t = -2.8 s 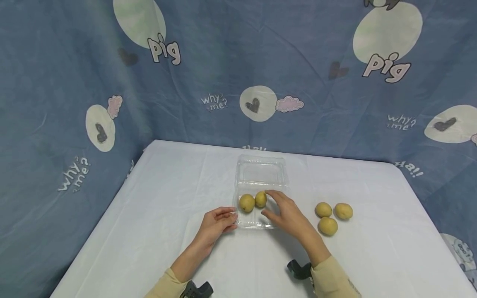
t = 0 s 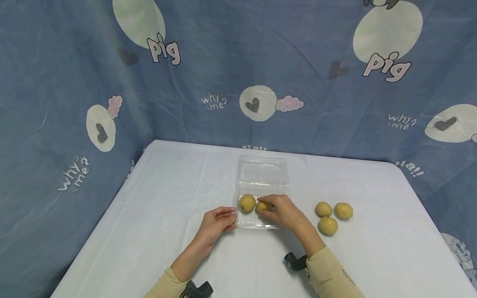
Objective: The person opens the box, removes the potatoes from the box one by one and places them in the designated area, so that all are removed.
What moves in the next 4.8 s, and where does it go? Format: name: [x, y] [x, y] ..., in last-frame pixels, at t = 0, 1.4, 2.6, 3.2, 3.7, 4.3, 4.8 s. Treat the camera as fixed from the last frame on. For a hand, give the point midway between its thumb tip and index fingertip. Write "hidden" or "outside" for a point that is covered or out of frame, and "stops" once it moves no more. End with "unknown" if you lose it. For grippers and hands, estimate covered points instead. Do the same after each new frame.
small yellow potato: [262, 207] [264, 208] [268, 214] [275, 217] [278, 219] [282, 221] [286, 225]
right hand: [252, 206] [254, 207] [258, 213] [266, 215] [269, 218] [272, 219] [277, 223]

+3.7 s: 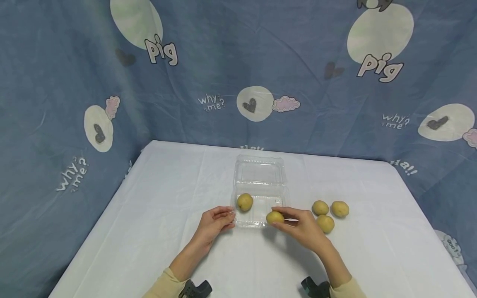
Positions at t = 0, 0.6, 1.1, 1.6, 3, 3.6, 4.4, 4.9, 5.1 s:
small yellow potato: [275, 218] [279, 219] [283, 223] [285, 229] [292, 237] [300, 236] [315, 235] [320, 235] [322, 235]
right hand: [266, 216] [270, 218] [275, 221] [277, 227] [284, 235] [293, 233] [307, 231] [313, 232] [315, 232]

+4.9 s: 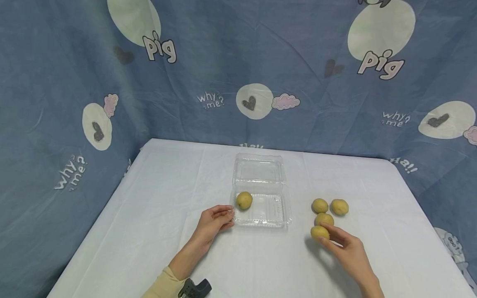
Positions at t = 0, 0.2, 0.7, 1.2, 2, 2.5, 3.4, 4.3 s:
small yellow potato: [320, 233] [321, 233] [328, 234] [329, 232] [338, 230] [343, 226] [343, 225] [342, 221]
right hand: [313, 230] [314, 230] [321, 230] [322, 228] [330, 225] [335, 222] [335, 219] [333, 216]

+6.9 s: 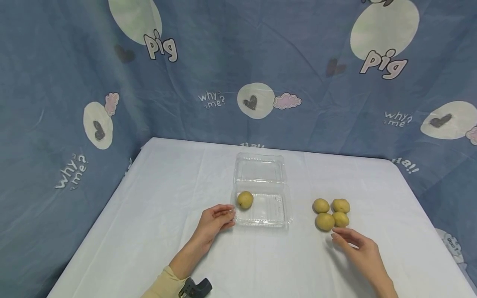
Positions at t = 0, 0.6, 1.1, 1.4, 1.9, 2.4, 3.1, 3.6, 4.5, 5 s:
right hand: [325, 231] [312, 231] [301, 230] [297, 229] [287, 222] [284, 217] [270, 211] [261, 208] [252, 202] [249, 199]

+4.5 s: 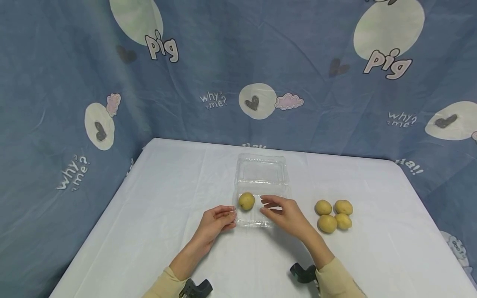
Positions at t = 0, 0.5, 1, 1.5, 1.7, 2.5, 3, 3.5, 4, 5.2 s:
round yellow potato: [247, 201] [247, 201] [247, 201] [247, 201] [247, 201] [246, 203] [248, 204] [251, 203] [254, 203] [259, 209]
right hand: [254, 204] [250, 200] [246, 197] [242, 195] [241, 195] [237, 199] [237, 201] [240, 200] [243, 200] [248, 206]

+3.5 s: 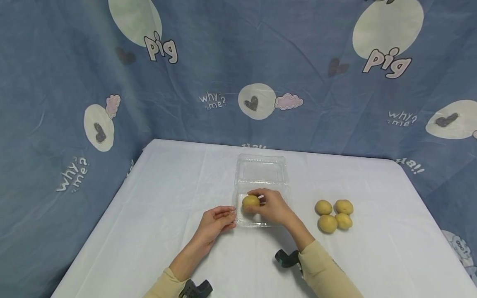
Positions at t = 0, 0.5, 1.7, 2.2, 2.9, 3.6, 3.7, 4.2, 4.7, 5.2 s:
round yellow potato: [250, 204] [253, 203] [259, 209] [263, 211] [267, 213] [271, 214] [272, 215] [274, 216] [277, 218] [279, 222]
right hand: [240, 201] [242, 200] [248, 207] [252, 209] [257, 210] [261, 212] [261, 212] [263, 213] [267, 215] [269, 219]

